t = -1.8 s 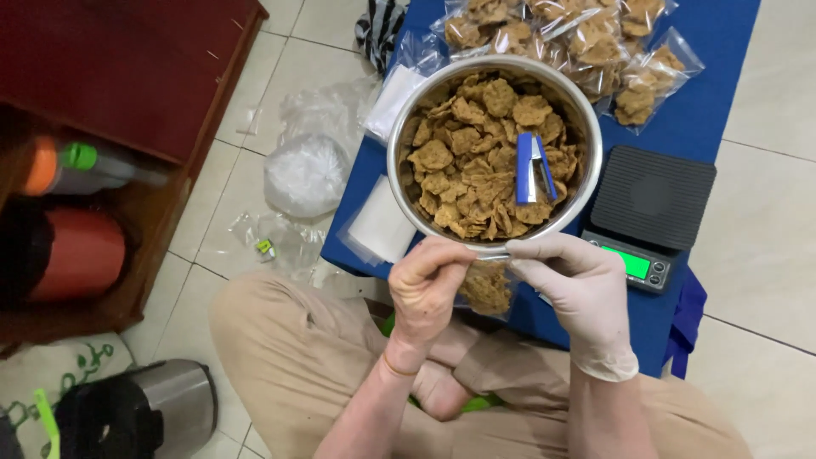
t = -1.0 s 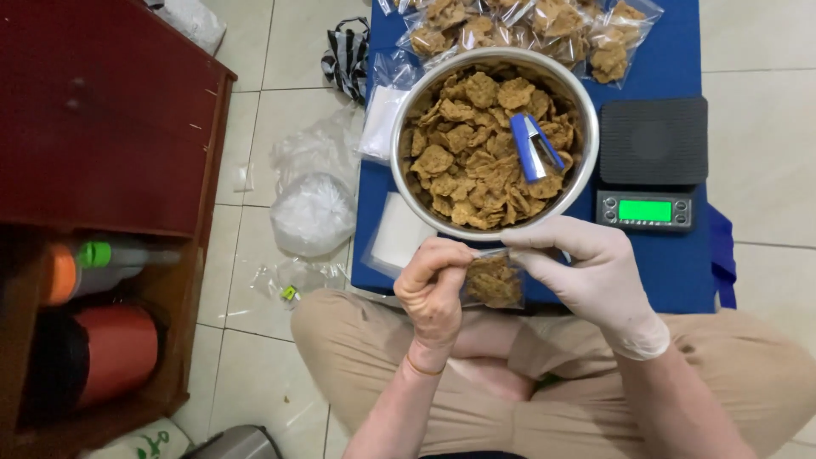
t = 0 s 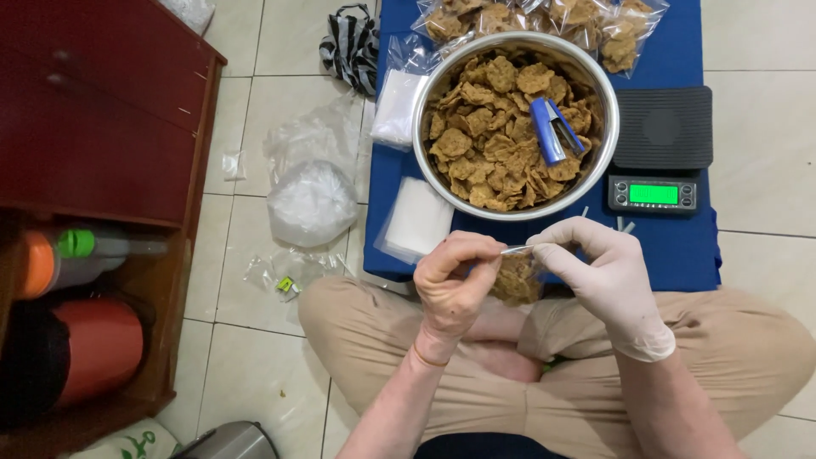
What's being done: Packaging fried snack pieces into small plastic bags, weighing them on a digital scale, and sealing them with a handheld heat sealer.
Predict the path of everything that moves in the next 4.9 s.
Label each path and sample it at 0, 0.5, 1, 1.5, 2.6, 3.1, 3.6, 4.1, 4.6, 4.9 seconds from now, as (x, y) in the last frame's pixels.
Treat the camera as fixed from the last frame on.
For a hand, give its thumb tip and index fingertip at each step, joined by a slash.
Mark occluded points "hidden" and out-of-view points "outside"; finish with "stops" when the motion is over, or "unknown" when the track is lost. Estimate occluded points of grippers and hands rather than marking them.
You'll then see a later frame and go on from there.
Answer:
small clear bag filled with fried chips: (516, 275) (512, 284) (508, 294) (505, 298) (510, 277) (515, 285) (517, 283) (515, 283) (510, 278) (511, 276)
left hand: (499, 252)/(497, 250) (500, 256)/(495, 246) (493, 258)/(493, 251) (482, 273)/(486, 273) (492, 265)/(493, 253) (486, 275)/(493, 266) (484, 273)/(491, 268) (480, 274)/(490, 269) (491, 267)/(496, 252) (496, 266)/(496, 261)
right hand: (540, 252)/(531, 248) (524, 253)/(522, 241) (530, 259)/(528, 247) (541, 273)/(530, 259) (542, 259)/(539, 244) (551, 274)/(546, 261) (551, 263)/(548, 244) (548, 261)/(544, 245) (530, 263)/(526, 249) (524, 264)/(520, 252)

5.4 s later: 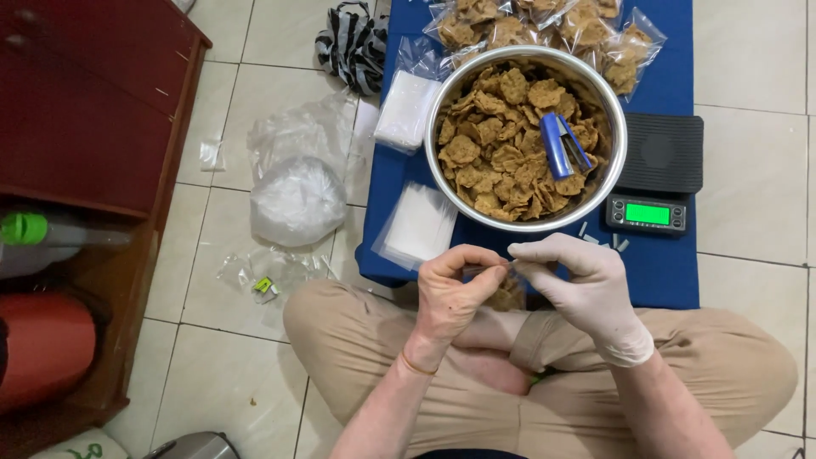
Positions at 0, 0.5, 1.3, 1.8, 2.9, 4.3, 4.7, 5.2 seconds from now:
small clear bag filled with fried chips: (506, 291) (487, 283) (480, 280) (495, 284) (500, 291) (504, 290) (503, 291) (502, 297)
blue stapler: (561, 144) (561, 144) (559, 140) (543, 220) (538, 232) (531, 233) stops
left hand: (503, 273)/(502, 265) (486, 258)/(482, 255) (482, 256)/(480, 256) (496, 264)/(497, 264) (502, 271)/(502, 268) (493, 271)/(495, 269) stops
right hand: (517, 263)/(512, 253) (526, 232)/(510, 216) (560, 167)/(556, 115) (545, 249)/(529, 204) (525, 262)/(524, 221) (520, 266)/(515, 220) stops

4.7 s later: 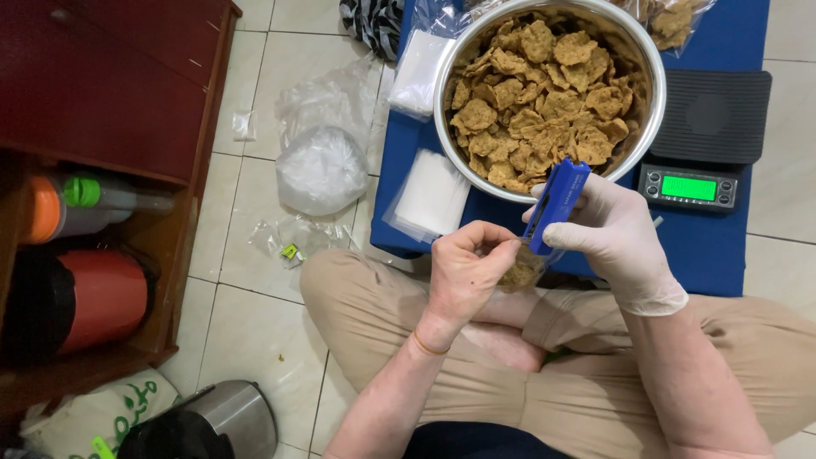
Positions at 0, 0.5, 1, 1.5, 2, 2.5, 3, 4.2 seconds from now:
small clear bag filled with fried chips: (523, 268) (521, 274) (516, 257) (520, 250) (520, 224) (657, 95) outside outside
blue stapler: (556, 207) (555, 207) (575, 108) (572, 113) stops
left hand: (513, 246)/(516, 245) (508, 246)/(512, 243) (495, 235)/(498, 222) (498, 228)/(496, 221) (492, 203)/(489, 199) (541, 288)/(540, 267) (547, 301)/(536, 280) (450, 221)/(445, 214)
right hand: (543, 240)/(541, 188) (543, 244)/(544, 182) (571, 141)/(600, 105) (574, 136)/(584, 119) (553, 237)/(543, 213) (703, 119)/(697, 92) outside (525, 182)/(529, 142)

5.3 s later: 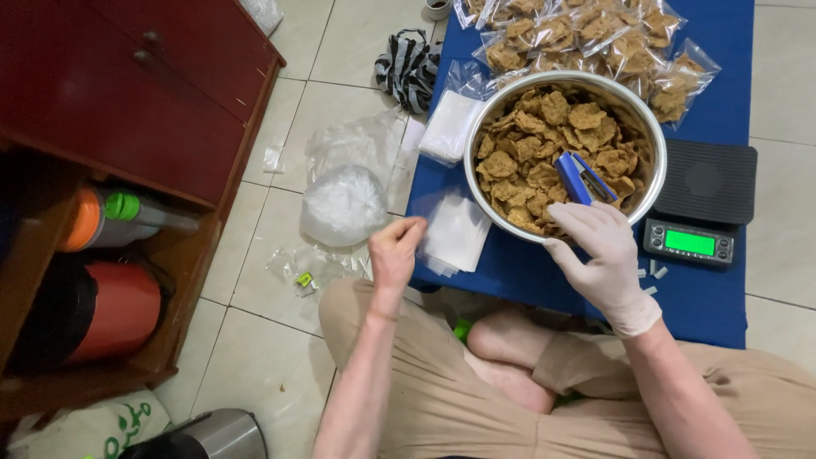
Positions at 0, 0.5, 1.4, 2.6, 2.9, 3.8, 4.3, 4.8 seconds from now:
small clear plastic bag: (436, 217) (480, 266) (457, 269) (459, 276) (461, 291) (472, 305) (483, 300) (483, 299)
left hand: (424, 227)/(426, 224) (454, 252)/(453, 249) (406, 265)/(407, 266) (424, 280)/(426, 278) (448, 285)/(439, 265) (445, 309)/(441, 319) (487, 305)/(476, 319) (483, 310)/(470, 315)
right hand: (544, 238)/(547, 210) (498, 260)/(496, 234) (488, 268)/(495, 240) (493, 286)/(478, 259) (493, 299)/(480, 291) (499, 289)/(491, 269) (486, 311)/(480, 309) (498, 301)/(494, 312)

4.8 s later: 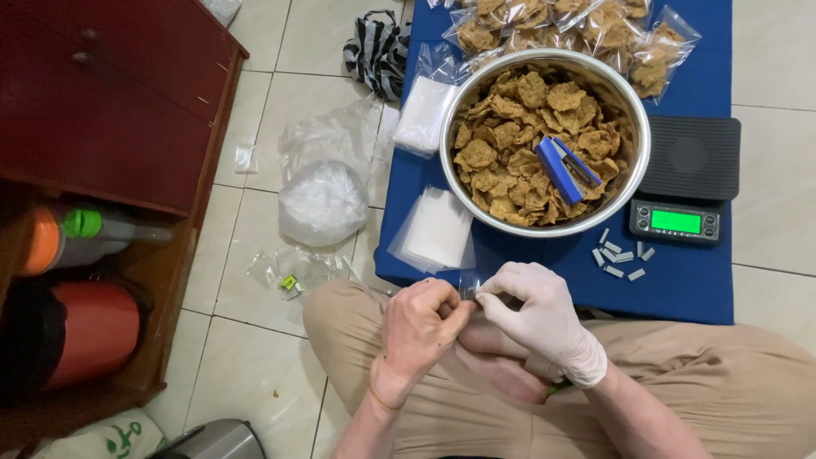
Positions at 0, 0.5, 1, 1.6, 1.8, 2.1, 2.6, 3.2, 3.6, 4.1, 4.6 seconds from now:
small clear plastic bag: (468, 293) (458, 293) (449, 313) (447, 311) (449, 309) (443, 305) (453, 262) (463, 262) (469, 266) (464, 293) (449, 285)
fried chip: hidden hidden hidden hidden hidden hidden (463, 251) (467, 254) (466, 273) (465, 295) (446, 280)
left hand: (469, 303)/(456, 310) (455, 298)/(457, 290) (434, 301)/(435, 296) (431, 299)/(434, 295) (433, 297)/(434, 292) (430, 291)/(432, 288) (434, 252)/(438, 251) (447, 250)/(454, 250) (458, 254)/(466, 255) (469, 314)/(468, 293) (443, 291)/(451, 282)
right hand: (484, 293)/(481, 305) (481, 300)/(478, 295) (500, 112)/(489, 85) (529, 149)/(513, 149) (517, 151)/(503, 151) (487, 186)/(488, 181) (467, 253)/(471, 232) (476, 246)/(468, 250) (477, 256)/(462, 252) (474, 286)/(464, 277) (486, 186)/(472, 170)

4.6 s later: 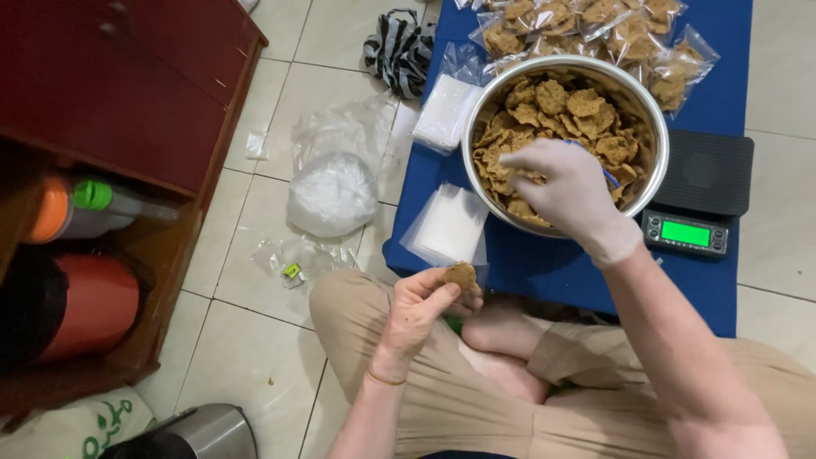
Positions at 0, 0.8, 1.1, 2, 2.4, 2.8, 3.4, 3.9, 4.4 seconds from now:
small clear plastic bag: (464, 280) (470, 271) (486, 275) (506, 294) (501, 294) (488, 289) (478, 280) (490, 275) (496, 272)
fried chip: (462, 275) (466, 270) (481, 273) hidden hidden hidden hidden hidden hidden
fried chip: hidden (517, 201) (507, 244) (509, 290) (500, 286) (491, 283) (481, 273) (495, 271) hidden
fried chip: hidden hidden hidden hidden hidden hidden (512, 163) (509, 245) (495, 260)
left hand: (459, 286)/(466, 277) (474, 288)/(470, 259) (495, 289)/(487, 257) (514, 313)/(513, 281) (507, 312)/(505, 294) (487, 301)/(481, 283) (476, 293)/(470, 273) (486, 291)/(482, 264) (499, 287)/(494, 260)
right hand: (508, 185)/(497, 168) (541, 202)/(528, 183) (528, 246)/(521, 223) (513, 293)/(502, 283) (508, 297)/(497, 291) (528, 180)/(524, 171) (523, 164)/(513, 153) (532, 246)/(518, 227) (506, 250)/(499, 250)

